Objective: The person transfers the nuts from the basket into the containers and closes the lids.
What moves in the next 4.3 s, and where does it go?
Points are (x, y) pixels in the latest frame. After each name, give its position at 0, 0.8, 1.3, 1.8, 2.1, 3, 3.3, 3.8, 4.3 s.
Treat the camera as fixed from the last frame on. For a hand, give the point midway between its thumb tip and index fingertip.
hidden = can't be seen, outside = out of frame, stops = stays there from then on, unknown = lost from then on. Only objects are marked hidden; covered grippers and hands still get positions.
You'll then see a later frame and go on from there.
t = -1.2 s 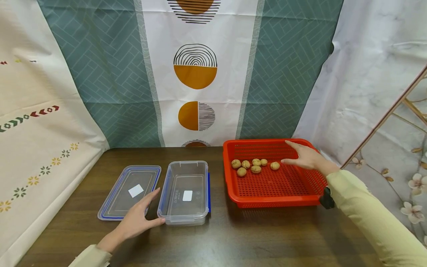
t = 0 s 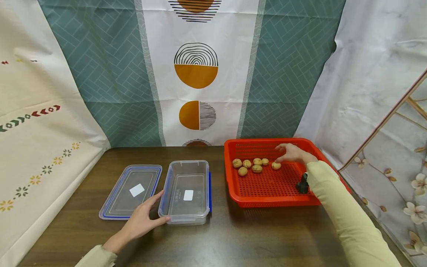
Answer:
walnut: (276, 165) (275, 167) (274, 167) (273, 167) (273, 163) (258, 151) (246, 150) (229, 159) (208, 175)
right hand: (273, 156) (275, 165) (272, 167) (272, 167) (271, 163) (255, 151) (244, 151) (226, 160) (205, 175)

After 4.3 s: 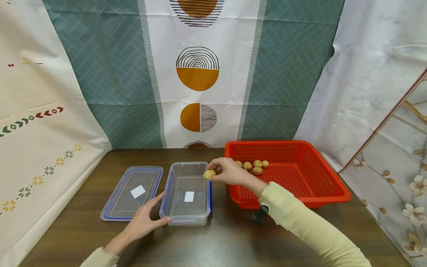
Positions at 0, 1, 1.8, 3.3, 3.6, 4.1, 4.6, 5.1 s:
walnut: (209, 175) (180, 202) (175, 208) stops
right hand: (207, 176) (176, 205) (172, 209) (172, 192) (179, 178) (219, 156) (245, 145) (255, 159)

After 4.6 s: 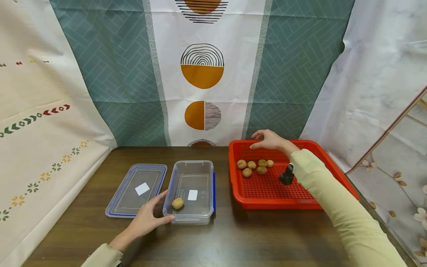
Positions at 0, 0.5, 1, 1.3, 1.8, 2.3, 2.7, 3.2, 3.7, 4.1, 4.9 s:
small walnut: (270, 163) (270, 163) (270, 163) (270, 165) (270, 166) (271, 166) (271, 162) (265, 151) (246, 151) (222, 163) (186, 197)
right hand: (250, 143) (260, 157) (266, 162) (268, 164) (268, 166) (269, 166) (270, 162) (263, 151) (244, 152) (220, 164) (184, 199)

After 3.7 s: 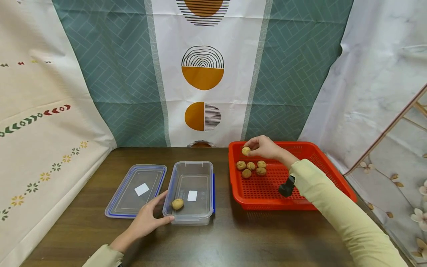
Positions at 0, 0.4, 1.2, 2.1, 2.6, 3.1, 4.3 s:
small walnut: (246, 151) (223, 162) (187, 196) (183, 203) (185, 197) (187, 202) (189, 202)
right hand: (243, 152) (220, 164) (185, 198) (181, 206) (183, 199) (186, 204) (194, 169)

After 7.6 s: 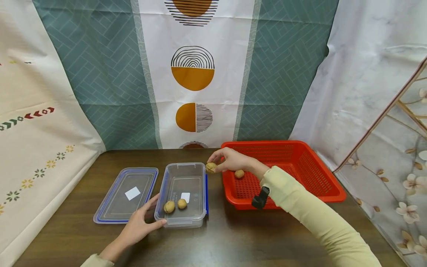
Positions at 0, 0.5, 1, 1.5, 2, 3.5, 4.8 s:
darker walnut: (211, 168) (179, 185) (171, 193) (170, 191) (172, 193) stops
right hand: (209, 168) (176, 186) (167, 194) (167, 191) (169, 193) (175, 171) (242, 158)

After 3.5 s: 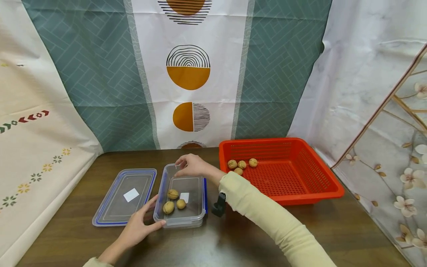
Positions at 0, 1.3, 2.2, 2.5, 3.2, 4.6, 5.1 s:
walnut: (253, 162) (253, 162) (252, 163) (251, 164) (250, 162) (200, 169) (184, 187)
right hand: (173, 171) (240, 156) (250, 162) (249, 163) (249, 162) (198, 170) (182, 188)

